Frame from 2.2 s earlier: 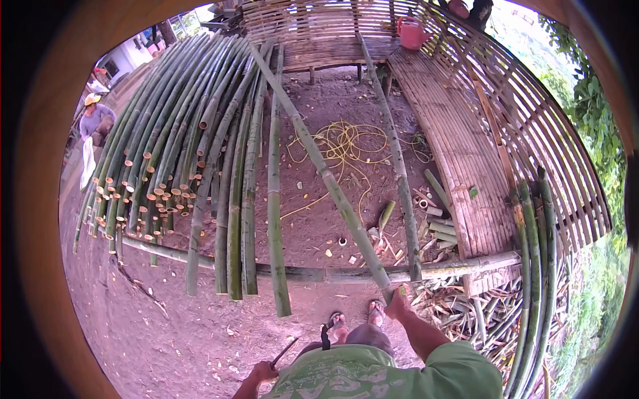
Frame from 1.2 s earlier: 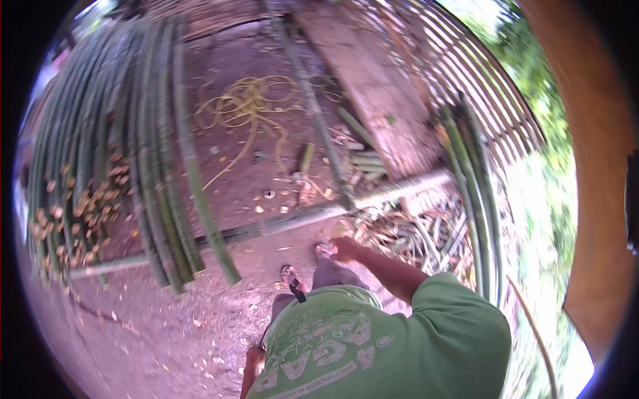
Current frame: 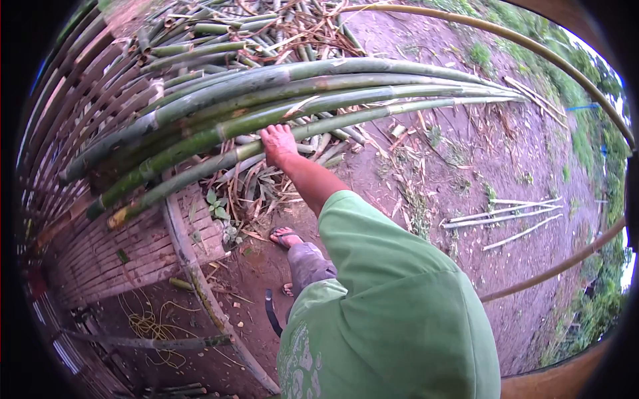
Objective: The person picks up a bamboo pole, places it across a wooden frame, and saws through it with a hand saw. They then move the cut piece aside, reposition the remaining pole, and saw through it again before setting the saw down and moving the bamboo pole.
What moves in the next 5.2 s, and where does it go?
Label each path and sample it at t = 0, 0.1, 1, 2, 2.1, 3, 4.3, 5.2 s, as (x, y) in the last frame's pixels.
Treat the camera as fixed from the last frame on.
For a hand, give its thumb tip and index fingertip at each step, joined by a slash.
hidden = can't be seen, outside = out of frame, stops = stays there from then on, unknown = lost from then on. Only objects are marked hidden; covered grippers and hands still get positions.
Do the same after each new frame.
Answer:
hand saw: hidden hidden (279, 365) outside outside (227, 382) stops
long green bamboo pole with yellow patches: (285, 140) (315, 154) (200, 354) (188, 346) (183, 348) (196, 332) (163, 385) (185, 387)
left hand: (271, 349)/(268, 353) (265, 341)/(262, 345) (301, 375)/(301, 380) outside outside (259, 394)/(256, 398) (261, 388)/(260, 389) (258, 389)/(257, 389)
right hand: (270, 149)/(266, 135) (278, 168)/(274, 160) (296, 267)/(290, 256) (334, 256)/(324, 243) (331, 257)/(324, 244) (348, 255)/(342, 242) (302, 292)/(294, 273) (277, 302)/(270, 287)

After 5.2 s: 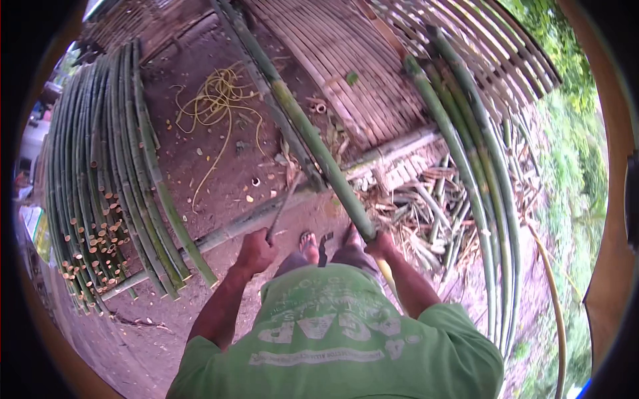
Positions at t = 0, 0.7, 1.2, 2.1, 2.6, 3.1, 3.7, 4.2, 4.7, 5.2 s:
hand saw: (284, 205) (319, 189) (324, 189) (324, 216) (348, 247) (363, 256) (363, 252) (377, 241) stops
long green bamboo pole with yellow patches: (319, 152) (322, 155) (325, 158) (326, 170) (329, 186) (341, 192) (335, 184) (338, 188) (333, 186) (331, 188)
left hand: (274, 243)/(269, 241) (286, 220)/(279, 223) (280, 218)/(272, 222) (285, 248)/(276, 251) (313, 273)/(306, 273) (334, 285)/(324, 287) (335, 286)/(324, 288) (353, 266)/(345, 265) stops
right hand: (365, 249)/(374, 239) (365, 245)/(368, 236) (366, 246)/(367, 233) (367, 265)/(371, 254) (368, 280)/(372, 269) (372, 246)/(375, 237) (365, 233)/(366, 240) (361, 244)/(368, 242) stops

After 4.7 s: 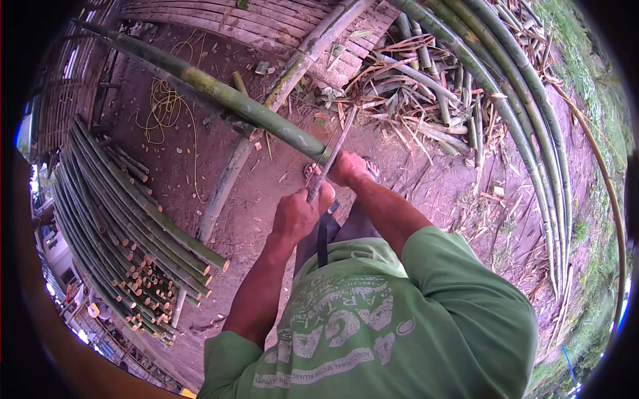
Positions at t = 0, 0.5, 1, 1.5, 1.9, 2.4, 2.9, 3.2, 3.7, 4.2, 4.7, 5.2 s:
hand saw: (334, 153) (335, 160) (317, 193) (337, 166) (314, 217) (335, 151) (317, 211) (342, 143) (326, 180) (328, 169) stops
long green bamboo pole with yellow patches: (265, 118) (266, 121) (259, 120) (262, 128) (264, 125) (262, 124) (262, 123) (270, 123) (261, 120) (265, 119) (261, 123) (255, 127)
left hand: (313, 198)/(306, 202) (313, 199)/(306, 202) (297, 244)/(288, 248) (321, 208)/(313, 209) (293, 275)/(284, 276) (314, 191)/(310, 191) (301, 267)/(293, 265) (327, 170)/(321, 179) (311, 226)/(302, 227) (310, 214)/(302, 218) (308, 215)/(300, 213) (311, 207)/(305, 212)

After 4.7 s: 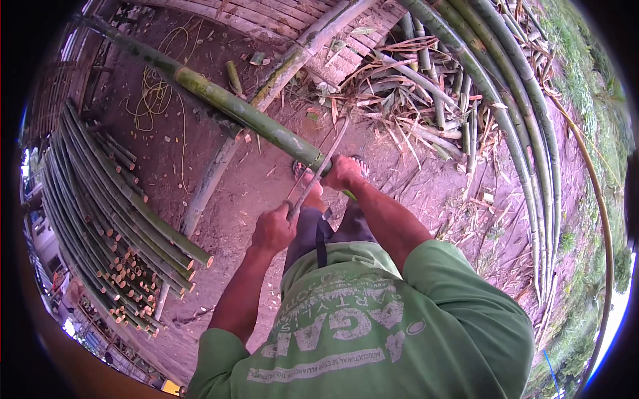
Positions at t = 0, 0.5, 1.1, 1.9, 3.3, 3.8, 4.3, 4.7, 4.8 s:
hand saw: (319, 170) (318, 168) (301, 210) (294, 238) (229, 275) (232, 277) (233, 277) (236, 251) (235, 250)
long green bamboo pole with yellow patches: (252, 118) (245, 122) (248, 122) (284, 53) (229, 170) (229, 170) (229, 170) (311, 120) (323, 106)
green bamboo pole section: hidden hidden hidden (199, 84) (136, 117) (137, 150) (118, 195) stops
left hand: (296, 216)/(287, 214) (299, 209)/(293, 213) (284, 256)/(277, 251) (280, 279)/(273, 280) (235, 303)/(238, 307) (239, 304)/(242, 305) (242, 300)/(244, 303) (236, 282)/(235, 287) (235, 281)/(233, 286)
right hand: (324, 183)/(333, 171) (318, 181)/(329, 171) (326, 178)/(332, 165) (292, 68)/(303, 53) (252, 207)/(251, 182) (218, 218)/(213, 192) (203, 264)/(190, 248) (371, 179)/(394, 147) (377, 180)/(399, 146)

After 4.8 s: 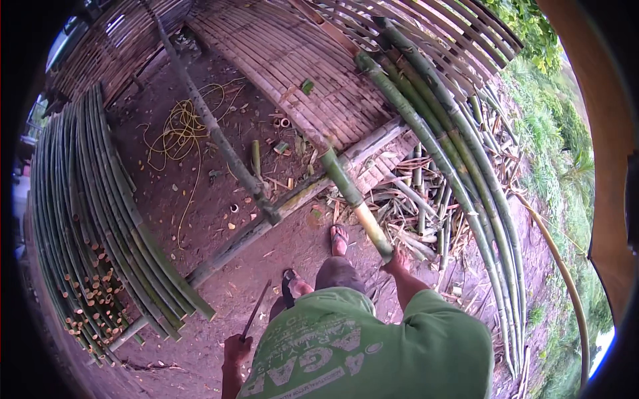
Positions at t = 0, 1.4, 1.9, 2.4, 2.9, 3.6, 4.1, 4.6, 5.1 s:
hand saw: (256, 310) (246, 305) (237, 318) (239, 313) (239, 301) (189, 297) (246, 219) (266, 220) (262, 224)
long green bamboo pole with yellow patches: (361, 209) (286, 132) (254, 129) (217, 84) (215, 115) (252, 152) (269, 177) (268, 179) (279, 179)
left hand: (252, 338)/(245, 343) (244, 330)/(238, 334) (242, 339)/(239, 343) (239, 332)/(239, 339) (246, 322)/(245, 326) (184, 344)/(182, 349) (223, 267)/(211, 273) (235, 254)/(226, 257) (228, 252)/(224, 257)
right hand: (380, 270)/(397, 245) (365, 257)/(372, 245) (284, 188)/(297, 177) (211, 79)/(223, 72) (297, 205)/(309, 188) (270, 214)/(295, 206) (290, 231)/(307, 223) (295, 211)/(304, 223) (295, 211)/(308, 216)

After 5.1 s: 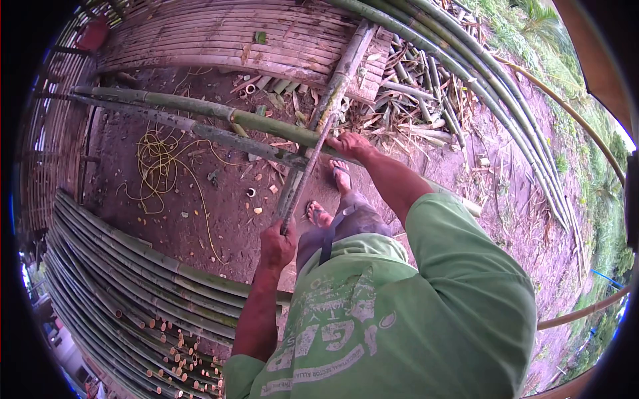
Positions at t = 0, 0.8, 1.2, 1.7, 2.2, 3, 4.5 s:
hand saw: (308, 170) (359, 157) (348, 186) (352, 187) (357, 148) (363, 145) (354, 180)
long green bamboo pole with yellow patches: (285, 131) (315, 152) (315, 153) (313, 152) (314, 151) (317, 157) (311, 161)
left hand: (291, 220)/(288, 229) (347, 197)/(341, 205) (334, 241)/(328, 252) (343, 241)/(334, 252) (345, 187)/(343, 192) (355, 174)/(349, 186) (346, 226)/(336, 236)
right hand: (326, 145)/(338, 144) (370, 169)/(370, 165) (374, 171)/(371, 166) (373, 172)/(371, 168) (371, 168)/(370, 163) (373, 169)/(371, 166) (370, 180)/(366, 175)

